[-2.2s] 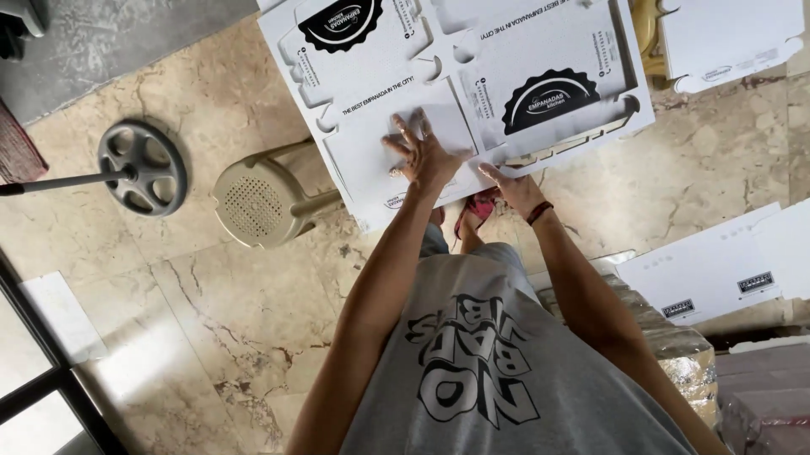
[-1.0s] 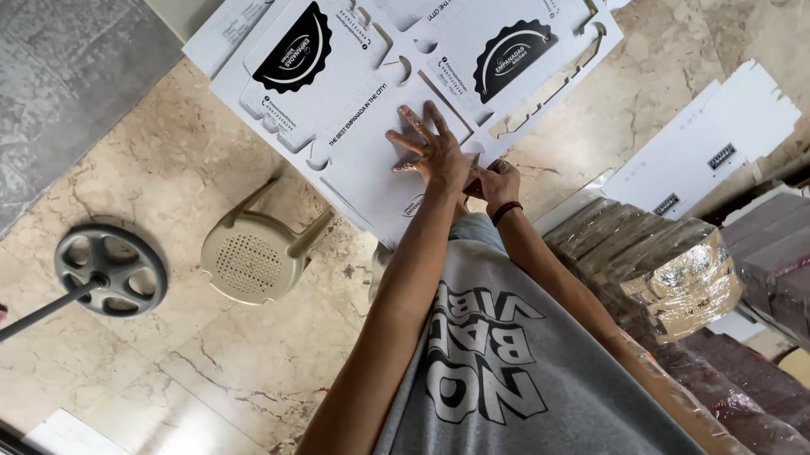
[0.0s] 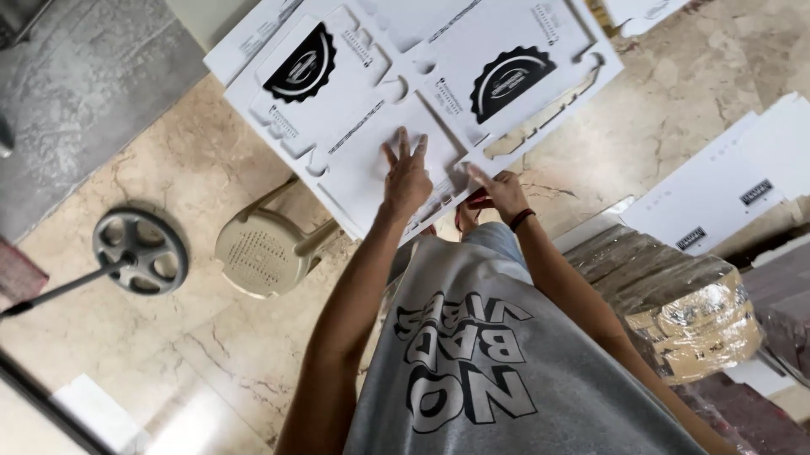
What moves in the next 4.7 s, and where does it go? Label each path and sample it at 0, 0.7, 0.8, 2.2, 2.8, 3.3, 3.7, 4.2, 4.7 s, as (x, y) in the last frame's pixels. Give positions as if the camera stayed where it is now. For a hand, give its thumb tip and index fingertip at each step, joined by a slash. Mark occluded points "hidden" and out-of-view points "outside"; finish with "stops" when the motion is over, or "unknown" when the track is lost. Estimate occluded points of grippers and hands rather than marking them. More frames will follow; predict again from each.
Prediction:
white die-cut cardboard waste frame: (405, 73) (410, 85) (410, 92) (431, 97) (411, 68) (403, 64) (404, 65) (407, 66) (417, 68)
left hand: (423, 177)/(421, 139) (374, 217)/(404, 180) (370, 215)/(404, 180) (358, 199)/(403, 174) (363, 193)/(372, 170) (332, 197)/(290, 189) (356, 208)/(324, 212) (356, 220)/(307, 216) (321, 177)/(311, 152)
right hand: (461, 167)/(476, 197) (393, 231)/(405, 242) (391, 234)/(397, 246) (380, 235)/(364, 252) (366, 257)/(370, 256) (583, 51)/(607, 31) (574, 34)/outside outside outside

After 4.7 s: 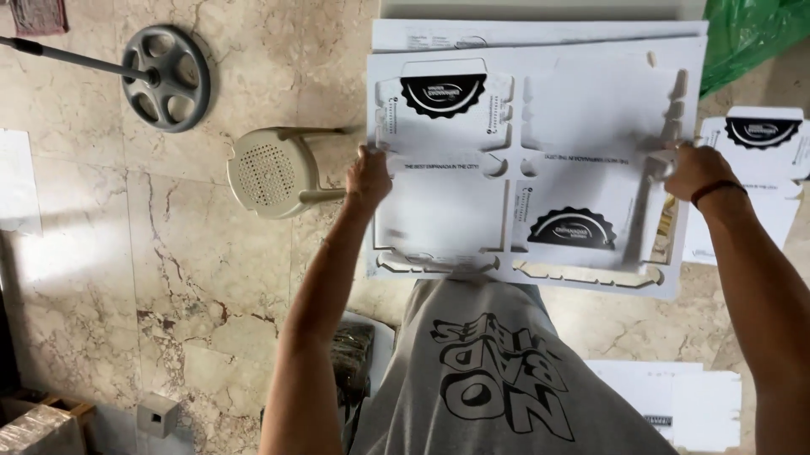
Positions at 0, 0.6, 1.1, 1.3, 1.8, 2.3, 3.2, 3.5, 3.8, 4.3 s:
white die-cut cardboard waste frame: (514, 164) (509, 157) (513, 166) (524, 159) outside outside outside stops
thin bunch of white printed cardboard sheets: hidden (529, 154) (529, 154) (529, 154) (529, 154) (529, 154) (482, 185) (497, 147) stops
thick stack of white printed cardboard sheets: (538, 145) (538, 145) (538, 145) (538, 145) (538, 145) (538, 145) (484, 181) (502, 145) (509, 152) (500, 151)
left hand: (376, 174)/(384, 150) (346, 151)/(357, 124) (360, 163)/(367, 145) (357, 134)/(368, 106) outside outside unknown
right hand: (658, 180)/(667, 146) (703, 159)/(700, 144) (701, 167)/(701, 160) (747, 136)/(743, 129) outside outside (658, 232)/(643, 232) (641, 208)/(641, 214) (642, 215)/(647, 215) (629, 221)/(624, 216)

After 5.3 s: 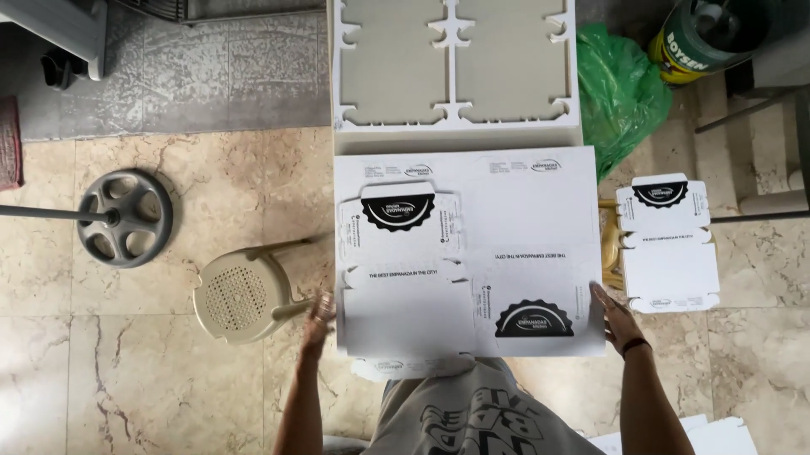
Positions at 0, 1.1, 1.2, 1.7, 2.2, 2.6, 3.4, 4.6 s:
bunch of white die-cut box blanks with black logo: (402, 274) (402, 274) (402, 274) (402, 274) (402, 274) (407, 279) (477, 302) (469, 289)
left hand: (327, 288)/(318, 278) (354, 114)/(326, 100) (349, 115)/(324, 101) (343, 120)/(329, 105) (343, 200)/(308, 179) (381, 294)/(340, 277) (407, 332)/(407, 312) (424, 331)/(410, 302)
right hand: (601, 282)/(602, 285) (564, 93)/(576, 94) (564, 94)/(578, 93) (572, 100)/(581, 101) (543, 211)/(545, 191) (445, 320)/(465, 293) (549, 311)/(557, 286) (532, 291)/(534, 275)

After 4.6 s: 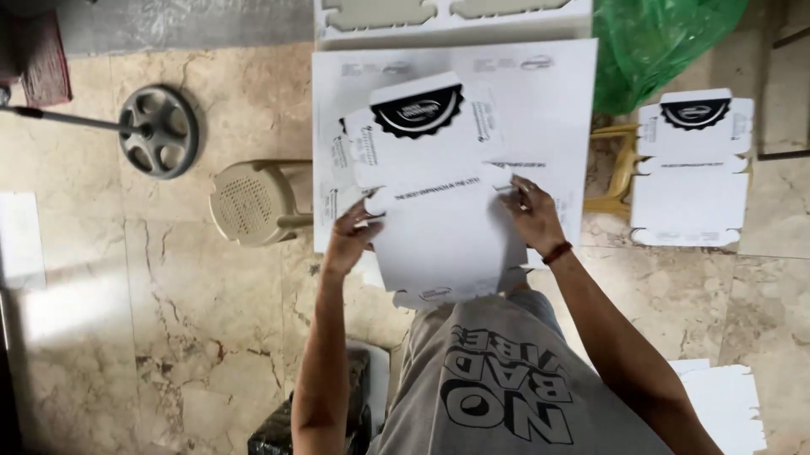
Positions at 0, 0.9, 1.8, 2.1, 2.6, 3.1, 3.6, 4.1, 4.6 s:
bunch of white die-cut box blanks with black logo: (437, 190) (416, 205) (437, 204) (436, 185) (676, 222) (698, 177) (692, 168) stops
left hand: (382, 223)/(373, 195) (369, 130)/(361, 111) (352, 160)/(344, 111) (358, 159)/(355, 132) (645, 130)/(664, 91) (707, 102)/(721, 92) (685, 110)/(681, 85) (734, 97)/(738, 58) (360, 192)/(345, 160)
right hand: (506, 198)/(511, 183) (457, 300)/(452, 281) (519, 257)/(533, 244) (541, 257)/(538, 251) (694, 323)/(715, 322) (694, 257)/(690, 261) (696, 227)/(685, 242) (678, 269)/(669, 282) (556, 250)/(572, 250)

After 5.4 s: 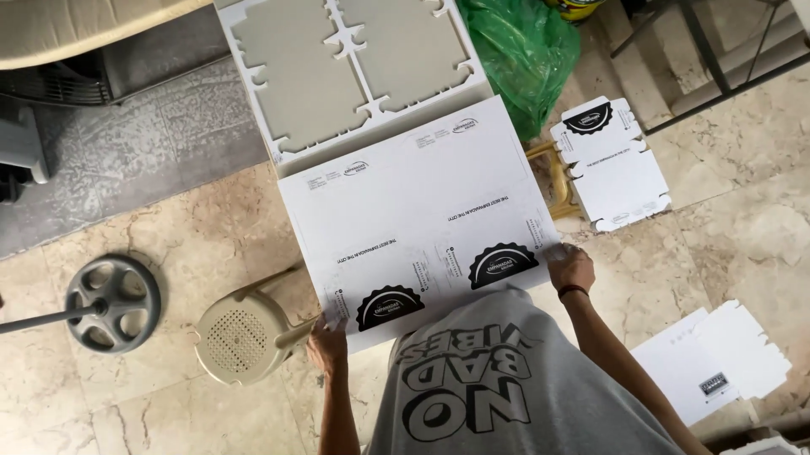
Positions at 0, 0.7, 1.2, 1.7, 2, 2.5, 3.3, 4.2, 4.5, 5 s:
thick stack of white printed cardboard sheets: (418, 221) (414, 223) (412, 227) (416, 225) (414, 221) (396, 171) stops
left hand: (342, 318)/(328, 312) (382, 306)/(341, 299) (390, 324)/(352, 314) (346, 333)/(327, 327) (345, 334)/(326, 326) (473, 293)/(461, 265) (562, 280)/(570, 261) (563, 275)/(569, 262) (565, 290)/(577, 252) (408, 336)/(435, 331)
right hand: (545, 254)/(561, 246) (545, 256)/(559, 249) (543, 253)/(561, 243) (551, 245)/(545, 246) (542, 251)/(544, 250) (603, 238)/(556, 249) (630, 263)/(574, 264) (618, 257)/(580, 263) (555, 232)/(533, 249) (533, 232)/(532, 230)

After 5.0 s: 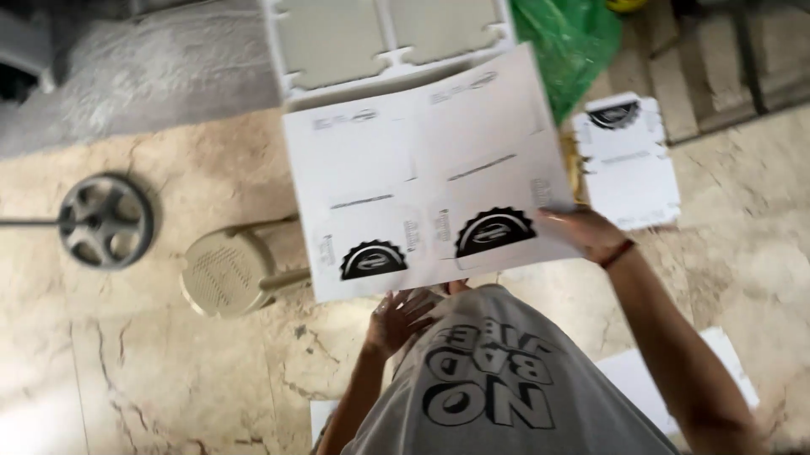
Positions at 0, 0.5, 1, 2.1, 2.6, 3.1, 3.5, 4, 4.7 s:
thin bunch of white printed cardboard sheets: (424, 179) (423, 196) (415, 232) (417, 214) (421, 223) (412, 218) (421, 213) (416, 219) (406, 230)
left hand: (388, 290)/(415, 292) (333, 285)/(329, 275) (353, 334)/(361, 334) (504, 290)/(508, 236) (509, 243)/(532, 214) (523, 221)/(491, 176) (517, 223)/(488, 177) (510, 223)/(491, 179) (451, 266)/(463, 216)
right hand: (532, 208)/(532, 208) (565, 251)/(563, 234) (546, 276)/(540, 272) (550, 285)/(539, 296) (528, 267)/(539, 287) (537, 218)/(529, 240) (553, 207)/(538, 240) (558, 217)/(542, 239) (461, 307)/(452, 311)

